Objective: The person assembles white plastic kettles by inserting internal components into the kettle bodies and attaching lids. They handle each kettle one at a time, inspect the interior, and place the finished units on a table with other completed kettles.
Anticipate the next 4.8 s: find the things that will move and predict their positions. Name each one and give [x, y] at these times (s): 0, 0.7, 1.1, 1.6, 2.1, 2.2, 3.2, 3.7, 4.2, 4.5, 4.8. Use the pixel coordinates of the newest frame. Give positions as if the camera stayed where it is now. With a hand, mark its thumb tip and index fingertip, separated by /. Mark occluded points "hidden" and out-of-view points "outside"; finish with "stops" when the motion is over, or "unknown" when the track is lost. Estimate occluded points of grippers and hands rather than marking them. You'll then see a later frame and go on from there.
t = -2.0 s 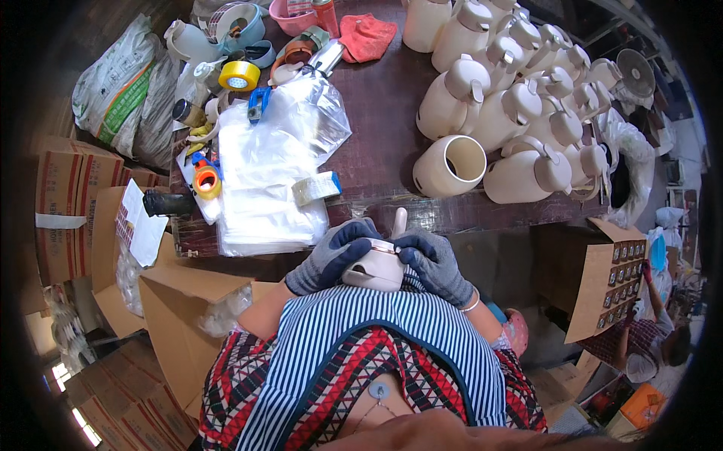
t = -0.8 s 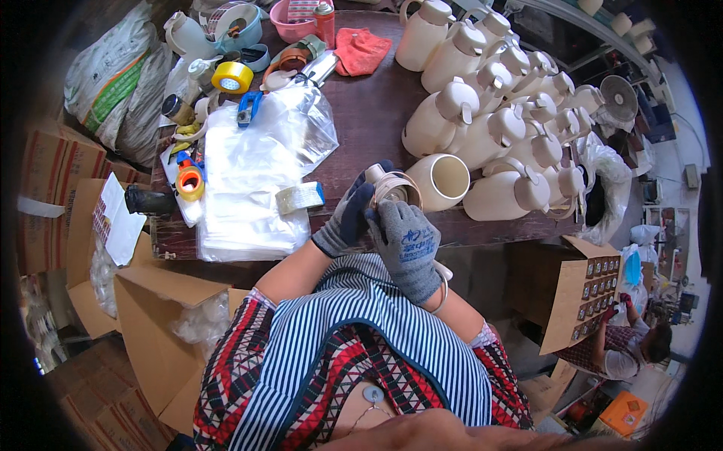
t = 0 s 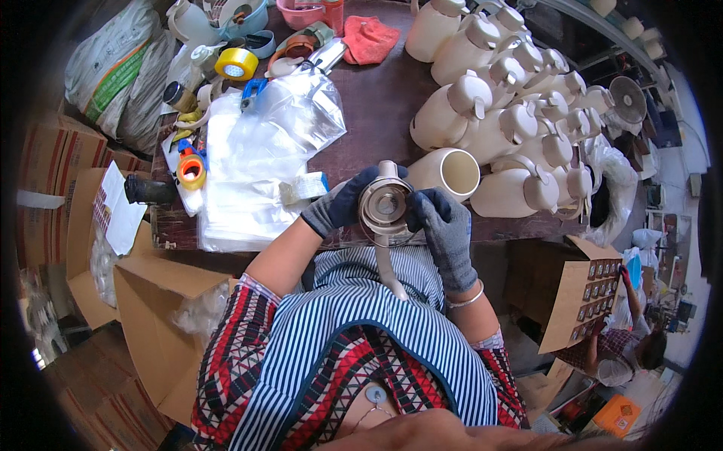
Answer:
beige kettle lid with handle: [386, 205] [394, 223] [405, 230] [408, 234] [406, 237] [408, 234] [409, 185] [405, 227] [411, 223] [416, 223] [418, 224]
left hand: [375, 168]/[403, 174] [389, 229]/[402, 194] [391, 216]/[412, 197] [398, 229]/[413, 201] [402, 229]/[408, 198] [400, 227]/[408, 193] [404, 156]/[424, 141] [392, 190]/[398, 174] [390, 192]/[409, 181] [393, 191]/[412, 182] [396, 195]/[416, 181]
right hand: [415, 199]/[410, 202] [419, 215]/[423, 210] [430, 222]/[436, 204] [435, 227]/[438, 211] [433, 227]/[437, 207] [435, 226]/[437, 206] [449, 183]/[438, 168] [444, 220]/[430, 204] [456, 220]/[438, 201] [457, 219]/[439, 196] [443, 222]/[438, 197]

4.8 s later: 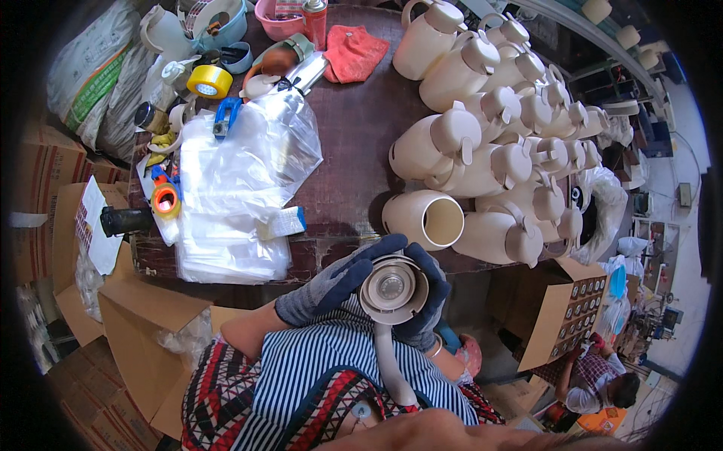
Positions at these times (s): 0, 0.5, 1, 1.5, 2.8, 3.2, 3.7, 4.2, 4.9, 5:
beige kettle lid with handle: [392, 289] [392, 293] [389, 297] [387, 293] [471, 257] [429, 215] [426, 219] [438, 223] [425, 222] [423, 222]
white plastic kettle body: [424, 220] [424, 220] [424, 220] [424, 220] [392, 217] [383, 215] [368, 217] [374, 219] [372, 211] [383, 216]
left hand: [370, 265]/[393, 239] [368, 268]/[395, 248] [364, 270]/[389, 255] [370, 314]/[387, 251] [401, 253]/[405, 237] [397, 246]/[374, 186] [410, 252]/[379, 190] [411, 256]/[381, 192] [432, 224]/[413, 135] [505, 271]/[525, 149]
right hand: [419, 286]/[415, 255] [408, 287]/[418, 260] [424, 294]/[413, 260] [407, 315]/[413, 269] [458, 282]/[498, 253] [421, 247]/[437, 212] [421, 250]/[431, 222] [443, 248]/[444, 233] [436, 246]/[437, 232] [429, 245]/[439, 225]

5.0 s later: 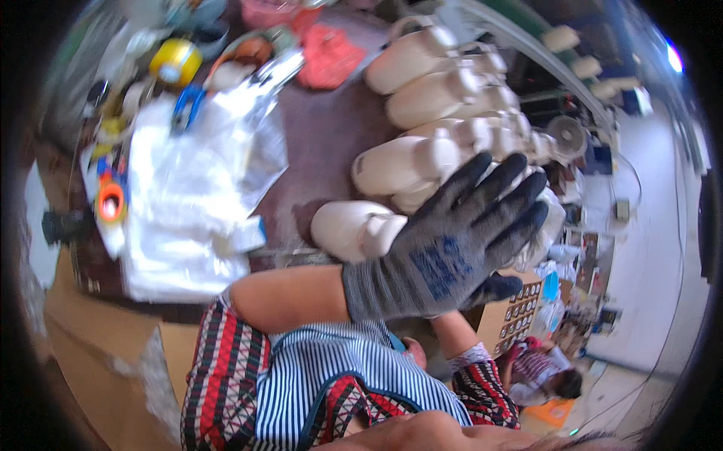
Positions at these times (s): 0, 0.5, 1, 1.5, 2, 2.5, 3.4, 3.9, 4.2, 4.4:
beige kettle lid with handle: [386, 236] [402, 253] [415, 268] [427, 282] [483, 320] [483, 330] [539, 261] [514, 212] stops
white plastic kettle body: [348, 230] [358, 221] [360, 214] [397, 278] [449, 303] [444, 313] [524, 253] [500, 208] stops
left hand: [502, 288]/[529, 198] [423, 254]/[432, 215] [411, 267]/[430, 226] [314, 223]/[313, 209] [346, 245]/[349, 236] [370, 281]/[373, 274] [313, 193]/[311, 184] [323, 177]/[314, 164] [294, 184]/[299, 180] [297, 189]/[299, 185]
right hand: [392, 258]/[402, 239] [369, 258]/[387, 239] [370, 254]/[380, 238] [408, 307]/[418, 300] [466, 338]/[462, 332] [468, 346]/[461, 335] [523, 272]/[523, 274] [504, 227]/[505, 224] [517, 231]/[522, 228] [531, 222]/[536, 219]

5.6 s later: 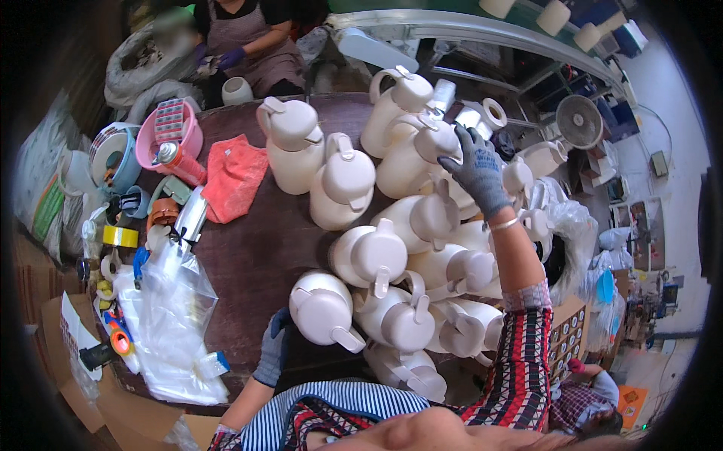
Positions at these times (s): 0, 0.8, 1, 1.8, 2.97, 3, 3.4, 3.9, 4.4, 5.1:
beige kettle lid with handle: [294, 123] [294, 123] [294, 125] [295, 190] [248, 387] [246, 388] [232, 381] [225, 382] [256, 436] [269, 437]
white plastic kettle body: [294, 163] [294, 163] [287, 164] [291, 220] [277, 386] [276, 385] [278, 380] [276, 374] [293, 392] [298, 396]
white kettle with beige lid: [342, 187] [342, 187] [342, 187] [337, 194] [305, 201] stops
left hand: [289, 325]/[288, 309] [277, 324]/[281, 316] [266, 327]/[270, 319] [282, 245]/[263, 220] [247, 398]/[227, 370] [246, 399]/[226, 370] [232, 395]/[219, 370] [228, 400]/[214, 378] [253, 450]/[249, 428] [286, 443]/[282, 434]
right hand: [442, 160]/[458, 127] [321, 129]/[332, 86] [295, 132]/[319, 83] [345, 181]/[358, 128] [278, 408]/[281, 372] [276, 408]/[279, 373] [255, 401]/[260, 372] [301, 361]/[317, 347] [339, 344]/[331, 344] [305, 355]/[305, 348]

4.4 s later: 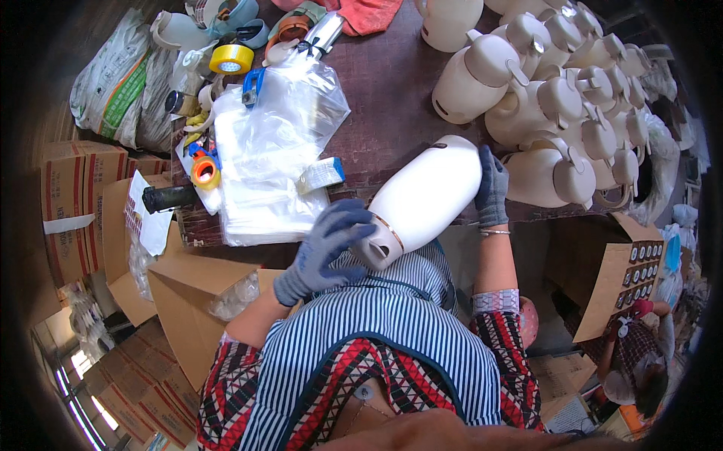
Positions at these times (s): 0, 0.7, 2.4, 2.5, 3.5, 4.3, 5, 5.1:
beige kettle lid with handle: [375, 245] [385, 259] [395, 81] [397, 82] [387, 184] [405, 191] [387, 181] [383, 178]
white plastic kettle body: [429, 193] [423, 220] [478, 157] [481, 157] [473, 172] stops
left hand: [364, 270]/[372, 227] [406, 270]/[404, 255] [375, 90]/[377, 70] [375, 95]/[375, 74] [346, 175]/[387, 166] [368, 186]/[407, 182] [346, 179]/[389, 169] [342, 180]/[377, 161]
right hand: [481, 148]/[471, 153] [433, 177]/[431, 175] [458, 211]/[473, 179] [453, 213]/[467, 181] [352, 236]/[374, 215] [368, 233]/[374, 222] [355, 235]/[372, 224] [358, 235]/[376, 221]

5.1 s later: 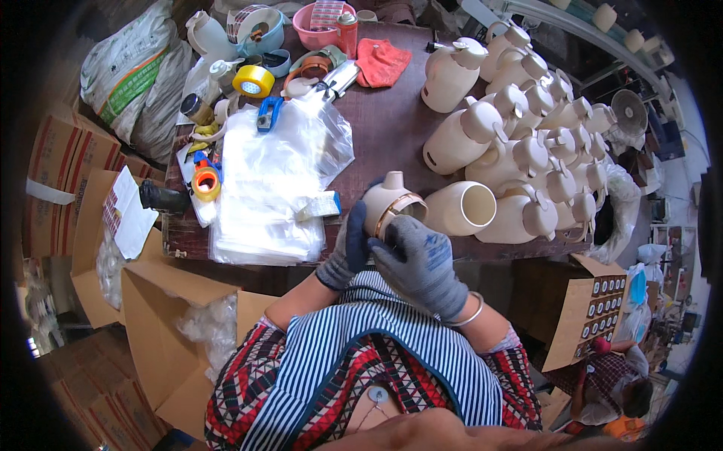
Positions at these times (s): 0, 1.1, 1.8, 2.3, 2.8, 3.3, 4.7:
beige kettle lid with handle: [393, 205] [369, 240] [384, 244] [389, 211] [386, 218] [378, 222] [399, 241]
left hand: [358, 204]/[384, 194] [346, 261]/[379, 204] [369, 253]/[394, 223] [387, 214]/[365, 180] [394, 235]/[370, 188] [387, 243]/[366, 192] [392, 246]/[396, 208]
right hand: [374, 248]/[389, 237] [406, 253]/[410, 218] [409, 244]/[410, 226] [399, 240]/[401, 220] [402, 239]/[400, 228] [398, 239]/[397, 223] [421, 239]/[429, 229]

